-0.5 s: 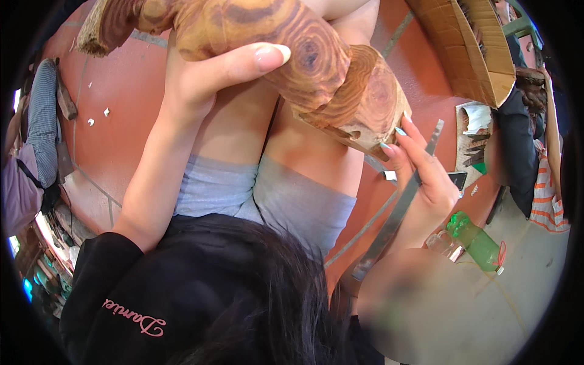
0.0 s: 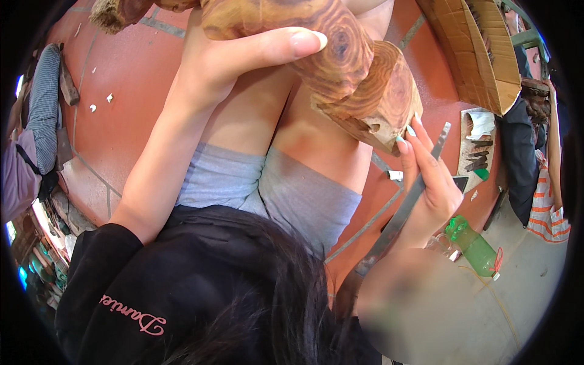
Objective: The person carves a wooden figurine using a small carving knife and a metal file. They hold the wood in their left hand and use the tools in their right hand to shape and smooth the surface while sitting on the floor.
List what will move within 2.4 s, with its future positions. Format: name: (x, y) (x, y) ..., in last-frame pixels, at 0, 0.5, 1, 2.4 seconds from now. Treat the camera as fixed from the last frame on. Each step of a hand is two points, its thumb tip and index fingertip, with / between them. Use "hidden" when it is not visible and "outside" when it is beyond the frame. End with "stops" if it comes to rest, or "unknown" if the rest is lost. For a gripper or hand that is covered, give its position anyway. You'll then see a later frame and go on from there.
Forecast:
long flat metal file: (408, 203) (407, 209) (406, 211) (409, 185)
left hand: (312, 50)/outside (308, 54)/outside (317, 53)/(321, 17) (301, 47)/outside
right hand: (404, 144)/(416, 134) (402, 149)/(412, 140) (401, 144)/(411, 138) (385, 144)/(411, 137)

